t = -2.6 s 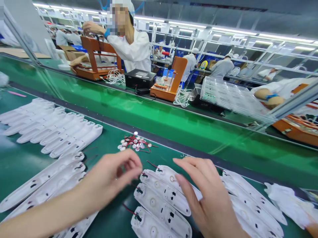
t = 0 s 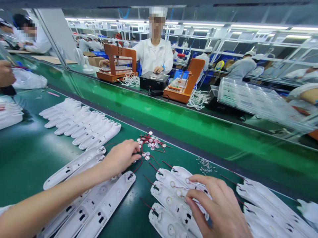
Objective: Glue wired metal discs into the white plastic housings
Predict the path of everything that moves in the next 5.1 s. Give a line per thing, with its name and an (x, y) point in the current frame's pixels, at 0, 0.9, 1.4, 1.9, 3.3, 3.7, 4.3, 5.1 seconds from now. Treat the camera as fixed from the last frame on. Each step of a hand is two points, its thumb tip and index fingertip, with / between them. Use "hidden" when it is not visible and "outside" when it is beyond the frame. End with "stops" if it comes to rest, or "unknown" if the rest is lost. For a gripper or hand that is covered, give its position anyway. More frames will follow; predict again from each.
wired metal disc: (179, 193) (169, 200) stops
wired metal disc: hidden (140, 146) (168, 204) (180, 204) hidden (171, 229) stops
wired metal disc: hidden hidden hidden hidden (189, 236) outside outside hidden
wired metal disc: hidden hidden hidden hidden hidden hidden (144, 148) (205, 200)
left hand: (140, 156)/(139, 156) (140, 143)/(141, 148) (165, 202)/(165, 205) (139, 159)/(138, 157) outside (152, 161)/(152, 162) (153, 145)/(144, 145) (207, 202)/(205, 201)
right hand: (193, 193)/(188, 197) (181, 202)/(172, 205) unknown

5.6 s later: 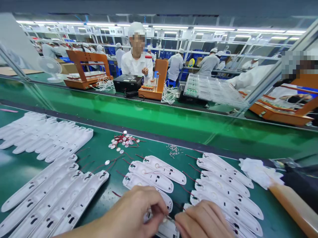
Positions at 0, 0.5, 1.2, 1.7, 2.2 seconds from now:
wired metal disc: (165, 218) (214, 211) (207, 226) stops
left hand: (158, 205)/(163, 212) (105, 159)/(104, 160) (124, 144)/(121, 143) outside (185, 225)/(195, 221)

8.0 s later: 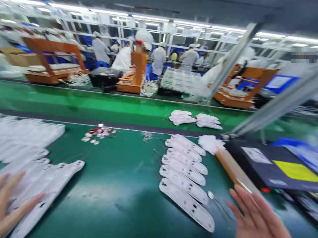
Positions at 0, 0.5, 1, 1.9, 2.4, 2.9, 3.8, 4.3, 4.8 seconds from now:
wired metal disc: (211, 195) (211, 195) (212, 194) hidden hidden (185, 183) hidden hidden hidden

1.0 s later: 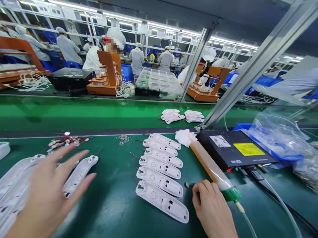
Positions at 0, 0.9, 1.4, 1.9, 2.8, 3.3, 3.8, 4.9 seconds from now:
wired metal disc: (187, 185) hidden hidden (162, 181) hidden hidden hidden hidden
white plastic housing: hidden hidden hidden hidden hidden hidden (3, 164) outside

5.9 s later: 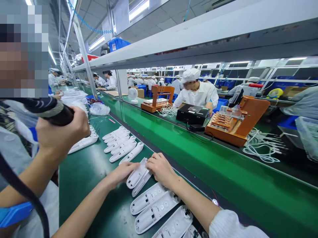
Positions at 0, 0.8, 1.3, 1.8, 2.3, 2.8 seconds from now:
white plastic housing: (142, 181) (141, 182) (146, 190) stops
white plastic housing: (138, 173) (134, 174) (139, 181) stops
white plastic housing: (132, 153) (136, 153) (136, 156) (139, 159) (129, 163) (132, 180)
white plastic housing: (123, 152) (130, 151) (130, 153) (132, 155) (135, 144) (142, 146)
white plastic housing: (123, 146) (127, 145) (124, 150) (128, 150) (130, 151) (135, 151)
left hand: (139, 159)/(138, 168) (133, 160)/(130, 147) (130, 164)/(134, 154) (126, 159)/(128, 154) (136, 159)/(134, 159) (146, 174)/(142, 170)
right hand: (150, 167)/(147, 168) (147, 172)/(146, 172) (147, 169)/(150, 168) (147, 164)/(150, 165) (150, 157)/(146, 154) (143, 149)/(142, 148)

